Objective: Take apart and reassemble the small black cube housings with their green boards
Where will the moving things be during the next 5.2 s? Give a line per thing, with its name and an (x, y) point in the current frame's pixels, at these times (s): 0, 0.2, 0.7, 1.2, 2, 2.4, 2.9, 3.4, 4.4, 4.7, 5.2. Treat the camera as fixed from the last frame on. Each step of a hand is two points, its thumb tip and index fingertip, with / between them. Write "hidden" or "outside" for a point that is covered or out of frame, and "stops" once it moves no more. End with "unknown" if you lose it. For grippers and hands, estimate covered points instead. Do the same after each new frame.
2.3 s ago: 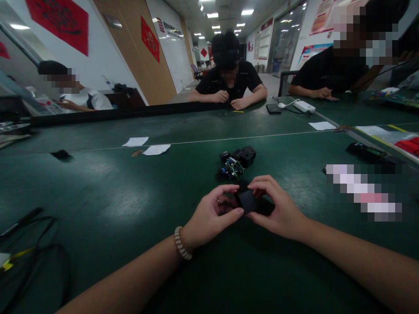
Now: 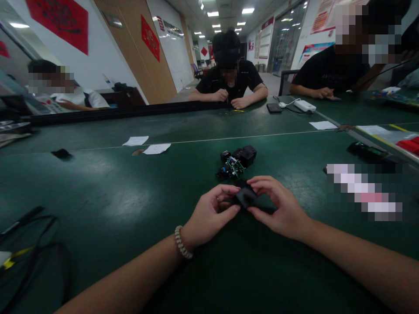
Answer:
right hand: (252, 209)/(250, 190) (252, 208)/(250, 189) (254, 205)/(248, 190) (255, 201)/(250, 187) (254, 198)/(252, 193) (253, 205)/(250, 190) (252, 204)/(249, 186) (252, 208)/(245, 195) (251, 201)/(252, 193) (249, 223)/(243, 190) (250, 210)/(241, 188)

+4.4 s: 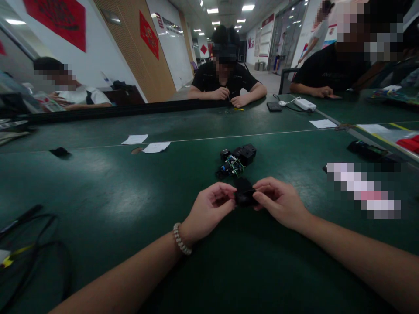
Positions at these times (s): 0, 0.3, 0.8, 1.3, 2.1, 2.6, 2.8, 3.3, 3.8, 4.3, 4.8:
left hand: (238, 202)/(237, 194) (237, 200)/(236, 194) (237, 201)/(237, 192) (238, 204)/(238, 188) (241, 213)/(238, 189) (240, 213)/(238, 188) (241, 214)/(238, 188) (241, 213)/(239, 188) (239, 209)/(239, 185) stops
right hand: (251, 199)/(252, 191) (249, 221)/(243, 188) (250, 208)/(241, 186) (250, 204)/(248, 190) (248, 212)/(246, 188) (249, 210)/(243, 183) (249, 211)/(244, 184) (248, 212)/(245, 186) (250, 209)/(246, 184) stops

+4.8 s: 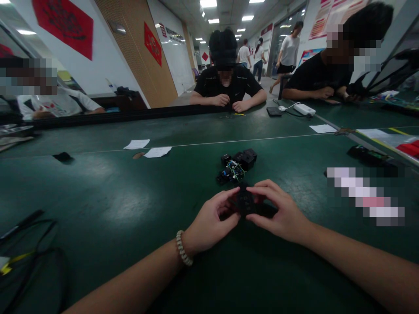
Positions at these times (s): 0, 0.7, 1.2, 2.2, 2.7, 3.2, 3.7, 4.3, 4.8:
black cube housing: (245, 203) (243, 200) (243, 199) (243, 203) (242, 201) (243, 200) (244, 198) (244, 195) (244, 194)
left hand: (242, 217)/(242, 189) (238, 206)/(238, 190) (238, 205)/(236, 193) (238, 215)/(239, 197) (237, 211)/(237, 195) (234, 206)/(234, 195) (237, 210)/(235, 196) (238, 205)/(236, 194) (235, 201)/(235, 195)
right hand: (251, 215)/(245, 190) (253, 211)/(243, 193) (253, 211)/(245, 198) (252, 214)/(244, 191) (252, 213)/(248, 197) (255, 209)/(252, 201) (253, 207)/(248, 185) (253, 201)/(249, 183) (256, 198)/(247, 186)

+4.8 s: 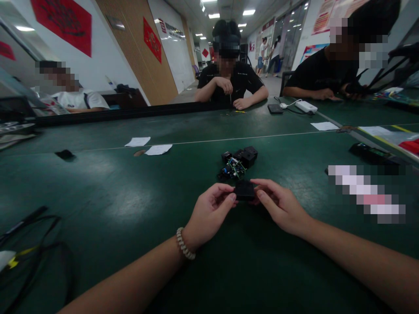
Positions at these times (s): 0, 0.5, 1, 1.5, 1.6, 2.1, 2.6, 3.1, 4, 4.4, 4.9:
black cube housing: (244, 191) (243, 190) (244, 194) (243, 196) (243, 197) stops
left hand: (236, 198)/(236, 192) (232, 192)/(234, 190) (240, 203)/(241, 187) (244, 213)/(241, 188) (245, 214)/(241, 189) (242, 218)/(245, 196) (244, 217)/(243, 189) (241, 209)/(241, 189) (242, 215)/(241, 187) stops
right hand: (257, 195)/(248, 183) (256, 200)/(248, 185) (252, 209)/(252, 195) (250, 210)/(254, 197) (251, 210)/(253, 197) (249, 216)/(249, 198) (252, 211)/(249, 196) (253, 209)/(247, 193) (251, 213)/(246, 191) (252, 211)/(247, 189) (253, 210)/(247, 190)

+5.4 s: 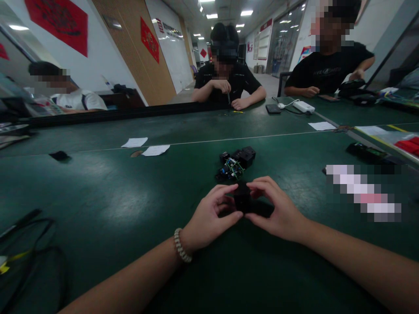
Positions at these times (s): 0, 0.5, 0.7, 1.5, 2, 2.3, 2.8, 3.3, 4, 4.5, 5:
small green circuit board with blue parts: (236, 173) (236, 173) (236, 173) (236, 173) (236, 173) (236, 173) (236, 173) (236, 173) (235, 181) (250, 180) (262, 190)
left hand: (242, 216)/(242, 188) (241, 212)/(238, 188) (240, 209)/(238, 188) (243, 213)/(241, 188) (245, 215)/(243, 199) (243, 209)/(241, 206) (246, 214)/(242, 210) (244, 213)/(241, 208) (244, 213)/(243, 207) (242, 212)/(241, 200) (241, 208)/(238, 197)
right hand: (250, 214)/(246, 187) (250, 212)/(245, 186) (251, 210)/(245, 186) (249, 213)/(247, 192) (253, 200)/(248, 193) (252, 198)/(244, 193) (244, 188)/(229, 171) (240, 187)/(235, 183) (239, 189)/(230, 183) (251, 189)/(258, 186) (267, 186)/(267, 184)

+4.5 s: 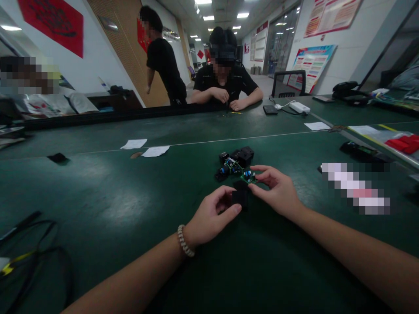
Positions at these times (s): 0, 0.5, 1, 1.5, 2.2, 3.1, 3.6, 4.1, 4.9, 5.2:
small green circuit board with blue parts: (248, 176) (260, 185) (257, 186) (259, 187) (256, 185) (260, 183) (258, 188) (258, 189) (259, 192) (258, 193)
left hand: (242, 207)/(241, 197) (240, 203)/(237, 194) (240, 203)/(234, 186) stops
right hand: (250, 185)/(256, 183) (264, 183)/(265, 181) (258, 195)/(256, 178) (255, 200)/(254, 186) (257, 196)/(255, 182) (262, 190)/(257, 184) (256, 202)/(254, 181) (256, 203)/(254, 181) (262, 187)/(257, 184) (262, 188)/(260, 181)

